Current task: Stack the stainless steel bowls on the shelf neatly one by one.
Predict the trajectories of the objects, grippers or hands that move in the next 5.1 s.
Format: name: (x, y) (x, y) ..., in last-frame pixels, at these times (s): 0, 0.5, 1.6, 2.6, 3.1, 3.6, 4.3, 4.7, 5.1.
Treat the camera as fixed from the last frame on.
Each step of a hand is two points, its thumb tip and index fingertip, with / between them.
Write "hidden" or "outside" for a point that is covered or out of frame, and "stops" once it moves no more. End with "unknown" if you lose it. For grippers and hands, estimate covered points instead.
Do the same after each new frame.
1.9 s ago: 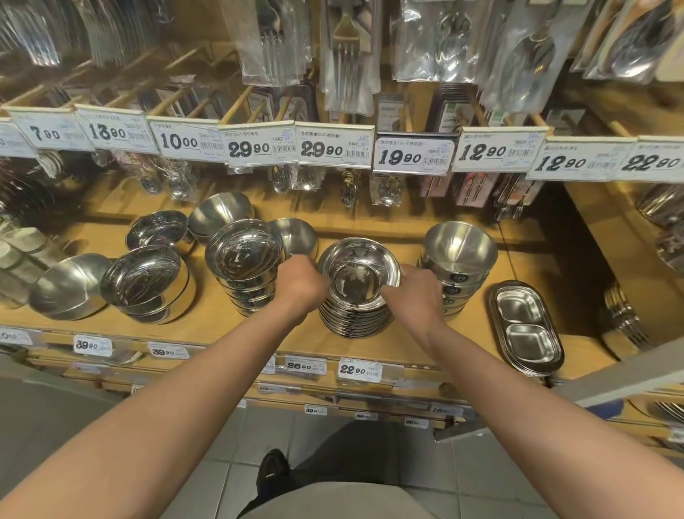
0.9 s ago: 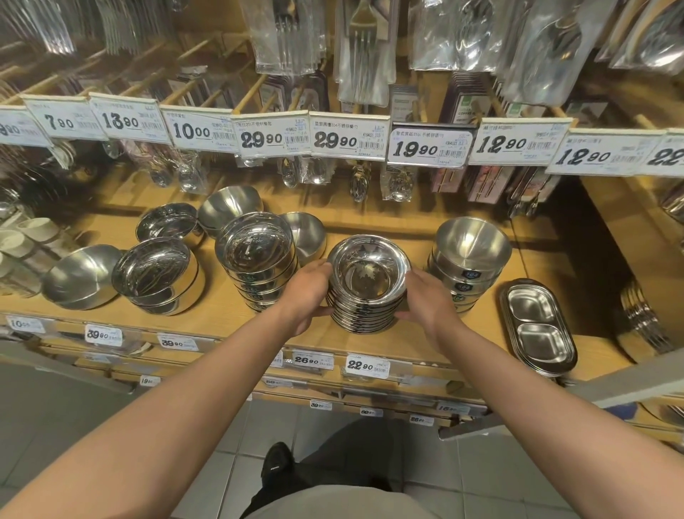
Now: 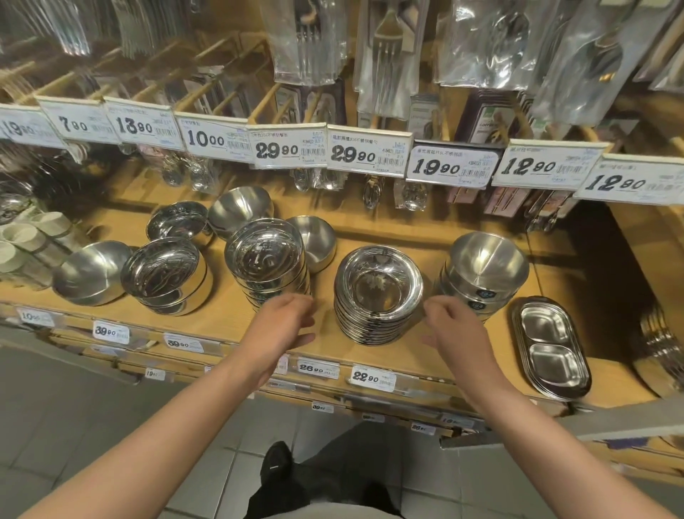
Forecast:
large brushed steel bowl: (239, 210) (239, 210) (239, 210) (240, 213) (208, 202) (158, 262) (187, 341) (200, 336) (193, 340)
left hand: (308, 297)/(318, 298) (184, 246)/(188, 249) (130, 206)/(132, 207) (129, 222)/(141, 224) (121, 210)/(128, 207) (184, 212)/(181, 214) (270, 245)/(272, 241) (276, 247)/(287, 241) (271, 229)/(280, 227)
right hand: (427, 299)/(416, 302) (311, 255)/(298, 252) (155, 243)/(155, 240) (232, 233)/(237, 237) (200, 224)/(209, 227) (140, 297)/(152, 294) (168, 385)/(176, 374) (180, 378)/(193, 366) (170, 384)/(185, 372)

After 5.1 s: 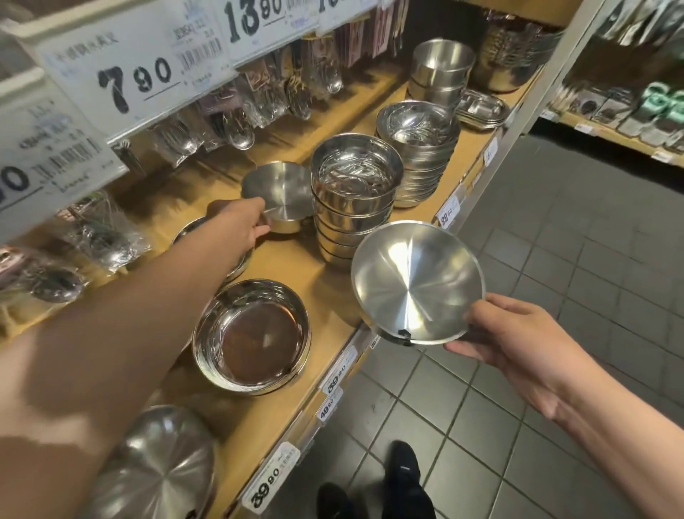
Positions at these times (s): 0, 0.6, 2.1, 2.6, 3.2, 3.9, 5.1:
large brushed steel bowl: (418, 282) (401, 325) (220, 395) (160, 451) (104, 490) (102, 485) (91, 506)
large brushed steel bowl: (279, 196) (215, 245) outside outside outside outside outside
left hand: (265, 207)/(259, 206) (179, 283)/(177, 285) outside outside outside outside outside
right hand: (459, 318)/(443, 307) (450, 346)/(432, 343) (300, 365)/(292, 372) (260, 411)/(251, 419) (212, 442)/(204, 452) (178, 426)/(186, 424) (174, 423)/(181, 409)

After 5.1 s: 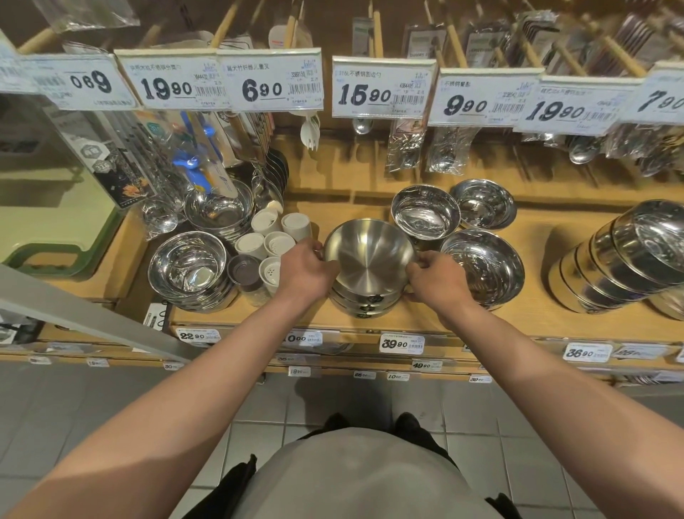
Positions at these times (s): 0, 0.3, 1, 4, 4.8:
large brushed steel bowl: (368, 257) (368, 256) (370, 245) (401, 242) (401, 242)
shiny straight-sided steel bowl: (425, 212) (425, 212) (425, 212) (450, 187) (496, 237)
left hand: (330, 265)/(326, 258) (338, 268)/(337, 276) (335, 252)/(337, 260) (415, 186)/(418, 186) (454, 247)/(452, 241)
right hand: (408, 264)/(408, 263) (405, 268)/(400, 272) (401, 256)/(397, 255) (547, 231)/(540, 230) (530, 235)/(525, 222)

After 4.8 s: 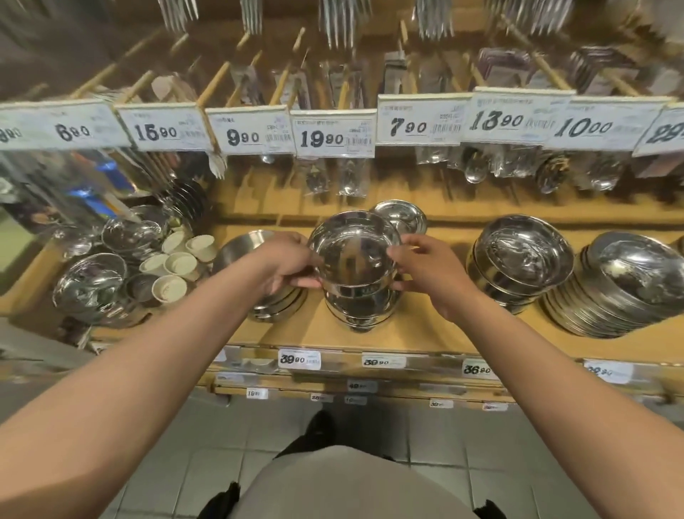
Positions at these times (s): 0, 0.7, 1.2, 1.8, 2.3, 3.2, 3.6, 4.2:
shiny straight-sided steel bowl: (354, 253) (361, 270) (363, 271) (360, 273) stops
small shiny wide-rimmed steel bowl: (400, 218) (400, 218) (400, 218) (400, 218) (400, 218) (398, 221) (404, 206) (538, 260)
left hand: (322, 263)/(318, 257) (327, 259)/(325, 260) (327, 251)/(335, 261) (325, 261)/(322, 259) (318, 258)/(315, 254) (280, 231)/(288, 227) (324, 213)/(334, 210) (486, 236)/(482, 248)
right hand: (388, 250)/(396, 239) (390, 281)/(393, 274) (387, 288)/(397, 279) (388, 277)/(395, 275) (396, 256)/(400, 269) (402, 235)/(404, 238) (424, 218)/(432, 220) (610, 269)/(594, 273)

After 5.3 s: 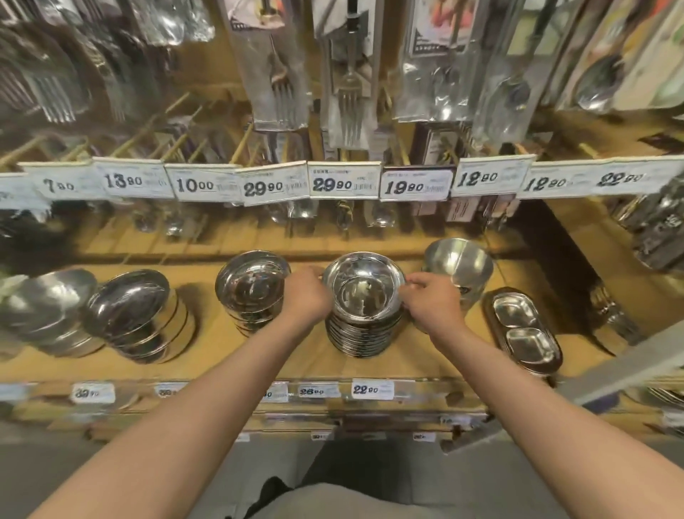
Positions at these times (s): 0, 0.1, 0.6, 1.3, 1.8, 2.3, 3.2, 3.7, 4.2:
stack of small shiny steel bowls: (362, 326) (362, 326) (362, 326) (362, 326) (362, 326) (364, 313) (367, 260) stops
small shiny wide-rimmed steel bowl: (364, 287) (365, 289) (365, 290) (365, 290) (366, 292) (365, 289) (362, 244) stops
stack of brushed steel bowls: (457, 273) (457, 273) (457, 273) (457, 273) (457, 273) (457, 273) (457, 273) (451, 281) (435, 287)
left hand: (327, 276)/(337, 282) (329, 275)/(331, 278) (324, 284)/(336, 285) (323, 283)/(327, 280) (318, 308)/(322, 318) (331, 301)/(342, 300) (360, 325)/(367, 324) (412, 287)/(425, 291) (404, 289)/(421, 290)
right hand: (403, 291)/(400, 297) (403, 290)/(395, 294) (411, 302)/(417, 311) (411, 302)/(418, 315) (411, 306)/(412, 311) (404, 302)/(389, 295) (413, 346)/(405, 348) (477, 280)/(460, 280) (463, 284)/(447, 284)

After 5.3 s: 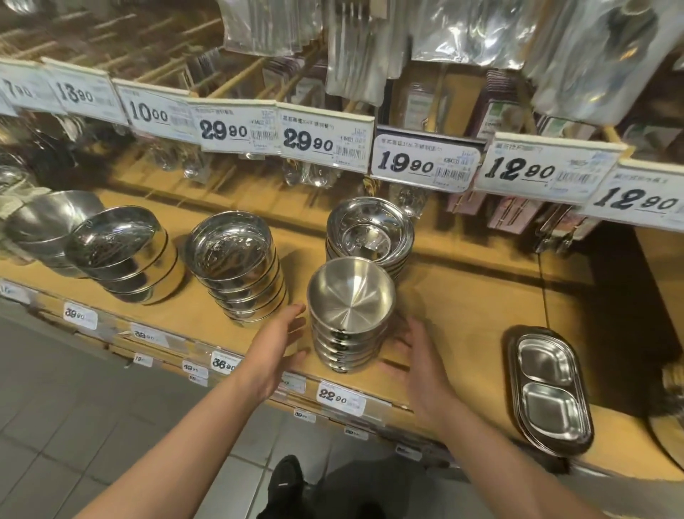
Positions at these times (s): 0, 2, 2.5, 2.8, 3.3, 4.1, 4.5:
stack of small shiny steel bowls: (370, 242) (370, 242) (370, 242) (370, 242) (370, 242) (430, 270) (425, 267)
small shiny wide-rimmed steel bowl: (370, 230) (370, 230) (370, 230) (370, 230) (370, 230) (429, 243) (424, 239)
left hand: (302, 301)/(311, 302) (353, 259)/(357, 273) (295, 309)/(307, 315) (309, 360)/(317, 362) (432, 425)/(428, 402) (436, 318)/(399, 278) (424, 326)/(382, 276)
right hand: (405, 311)/(391, 309) (470, 292)/(461, 288) (473, 330)/(460, 327) (474, 342)/(465, 334) (504, 388)/(494, 373) (466, 286)/(459, 270) (440, 324)/(452, 268)

